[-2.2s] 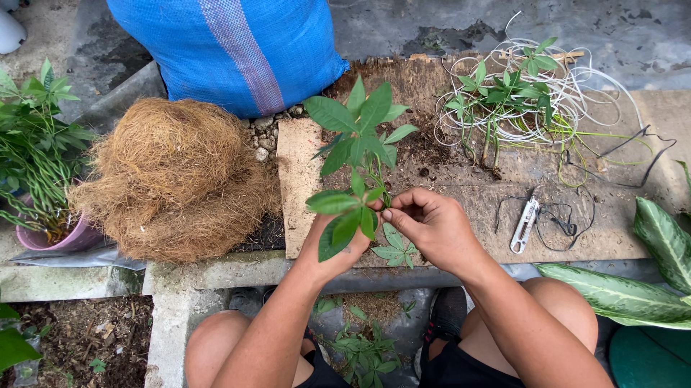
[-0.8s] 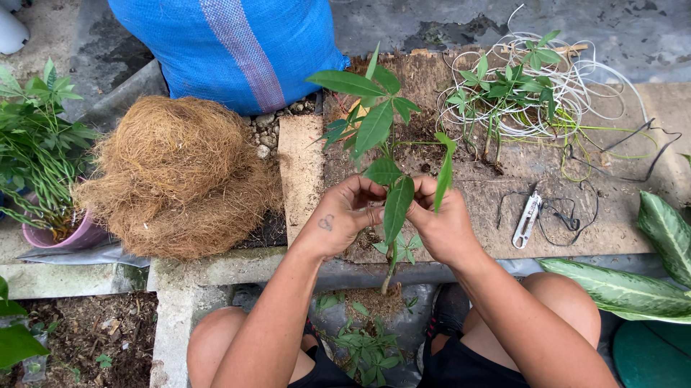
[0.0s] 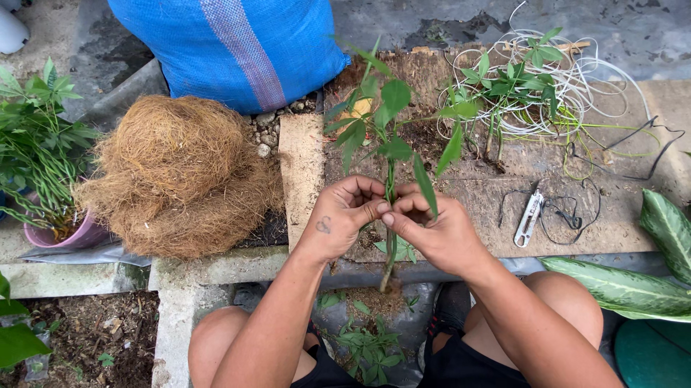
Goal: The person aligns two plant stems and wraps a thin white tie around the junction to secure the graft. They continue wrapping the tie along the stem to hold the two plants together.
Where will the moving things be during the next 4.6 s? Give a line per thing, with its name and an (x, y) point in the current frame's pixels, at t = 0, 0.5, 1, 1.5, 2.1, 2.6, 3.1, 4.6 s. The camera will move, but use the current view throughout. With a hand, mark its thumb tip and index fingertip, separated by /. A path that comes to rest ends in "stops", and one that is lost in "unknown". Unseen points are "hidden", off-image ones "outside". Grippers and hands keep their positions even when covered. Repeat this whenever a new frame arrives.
bunch of leafy green seedlings with intertwined stems: (390, 170) (390, 173) (391, 168) (391, 167) (373, 161) (369, 159) (375, 159) (378, 160)
left hand: (385, 204)/(385, 192) (389, 200)/(391, 191) (388, 200)/(389, 194) (389, 204)/(393, 197) (372, 199)/(373, 192) (373, 197)/(377, 193) (377, 198)/(381, 184) (381, 199)/(382, 191)
right hand: (390, 219)/(388, 215) (408, 203)/(403, 205) (399, 209)/(400, 199) (397, 213)/(396, 191) (390, 228)/(384, 216) (390, 218)/(387, 205) stops

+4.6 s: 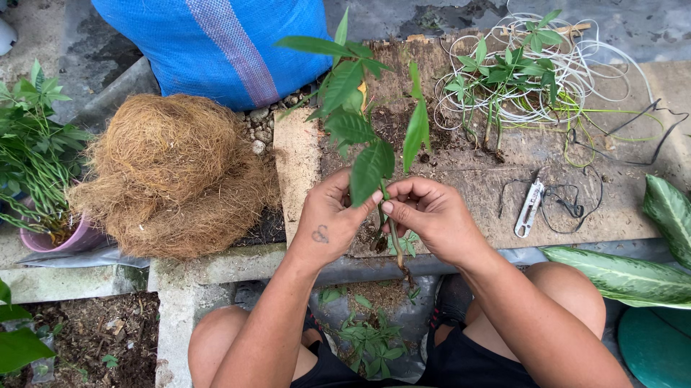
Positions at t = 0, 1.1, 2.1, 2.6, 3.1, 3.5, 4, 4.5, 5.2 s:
bunch of leafy green seedlings with intertwined stems: (374, 153) (383, 162) (381, 163) (383, 164) (372, 156) (371, 155) (362, 155) (358, 152) (371, 155)
left hand: (377, 194)/(379, 185) (385, 207)/(388, 190) (383, 202)/(388, 190) (385, 205)/(389, 192) (377, 195)/(378, 185) (378, 194)/(378, 184) (371, 191)/(371, 179) (368, 187)/(366, 175) (375, 195)/(377, 181)

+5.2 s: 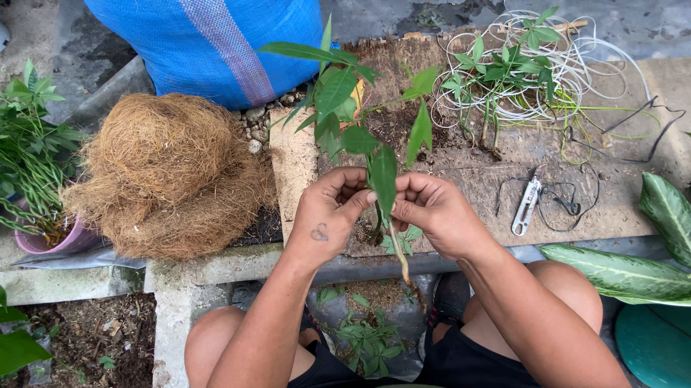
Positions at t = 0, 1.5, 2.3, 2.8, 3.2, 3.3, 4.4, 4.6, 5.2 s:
bunch of leafy green seedlings with intertwined stems: (367, 154) (369, 162) (386, 164) (390, 163) (366, 176) (365, 179) (368, 188) (366, 186) (367, 179)
left hand: (372, 194)/(373, 180) (373, 200)/(378, 190) (377, 202)/(380, 195) (379, 208)/(382, 188) (374, 208)/(380, 195) (367, 208)/(377, 197) (371, 203)/(380, 196) (368, 202)/(372, 196) (374, 207)/(380, 196)
right hand: (391, 204)/(384, 197) (389, 206)/(386, 199) (390, 214)/(380, 202) (390, 214)/(382, 202) (386, 217)/(388, 208) (386, 217)/(388, 208) (385, 214)/(383, 204) (394, 214)/(387, 203) (388, 227)/(383, 221)

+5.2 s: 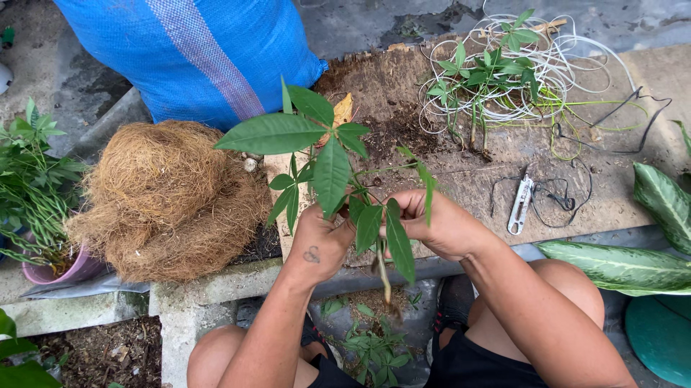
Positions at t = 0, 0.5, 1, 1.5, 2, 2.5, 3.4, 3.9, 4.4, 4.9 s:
bunch of leafy green seedlings with intertwined stems: (360, 190) (355, 185) (354, 184) (360, 167) (365, 166) (370, 166) (370, 167) (377, 165) (377, 161) (381, 157)
left hand: (368, 216)/(373, 205) (368, 215)/(371, 201) (362, 215)/(368, 200) (385, 224)/(386, 201) (376, 227)/(383, 203) (369, 223)/(372, 181) (365, 200)/(375, 202) (370, 204)/(378, 199) (376, 215)/(378, 194) (370, 215)/(375, 190)
right hand: (384, 235)/(379, 229) (383, 232)/(371, 222) (382, 229)/(373, 228) (384, 214)/(377, 211) (383, 213)/(374, 206) (377, 212)/(370, 203) (378, 210)/(375, 202) (378, 210)/(378, 197) (383, 206)/(382, 194) (379, 207)/(371, 198)

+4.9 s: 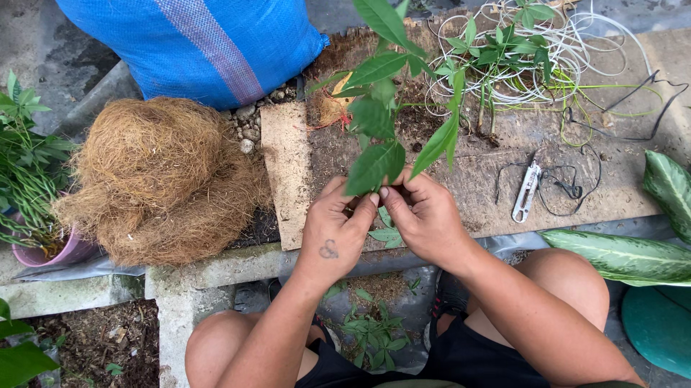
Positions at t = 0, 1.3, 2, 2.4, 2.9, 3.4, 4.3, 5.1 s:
left hand: (373, 200)/(378, 175) (372, 204)/(375, 185) (381, 210)/(378, 194) (374, 198)/(373, 179) (376, 197)/(381, 177) (376, 197)/(378, 179) (371, 194)/(371, 181) (373, 200)/(369, 195)
right hand: (382, 192)/(374, 183) (380, 191)/(379, 184) (390, 193)/(393, 183) (384, 217)/(388, 211) (389, 209)/(389, 208) (382, 204)/(390, 183) (383, 203)/(378, 191) (383, 205)/(378, 194)

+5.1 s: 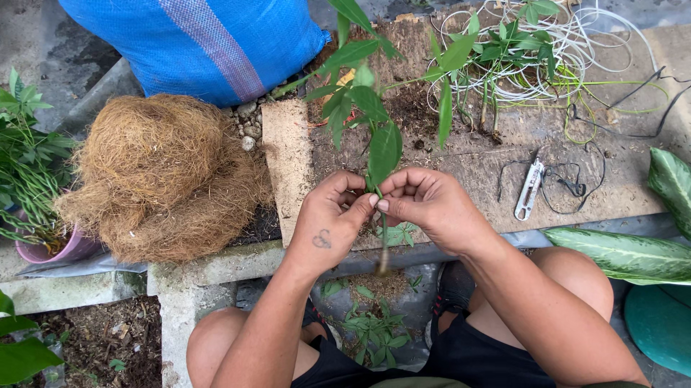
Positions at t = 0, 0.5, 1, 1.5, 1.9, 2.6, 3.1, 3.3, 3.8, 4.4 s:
left hand: (374, 198)/(370, 192) (371, 197)/(370, 192) (371, 199)/(372, 189) (369, 200)/(376, 180) (379, 215)/(386, 178) (377, 209)/(384, 181) (369, 200)/(372, 159) (366, 201)/(376, 161) (371, 201)/(372, 173) (368, 202)/(376, 186)

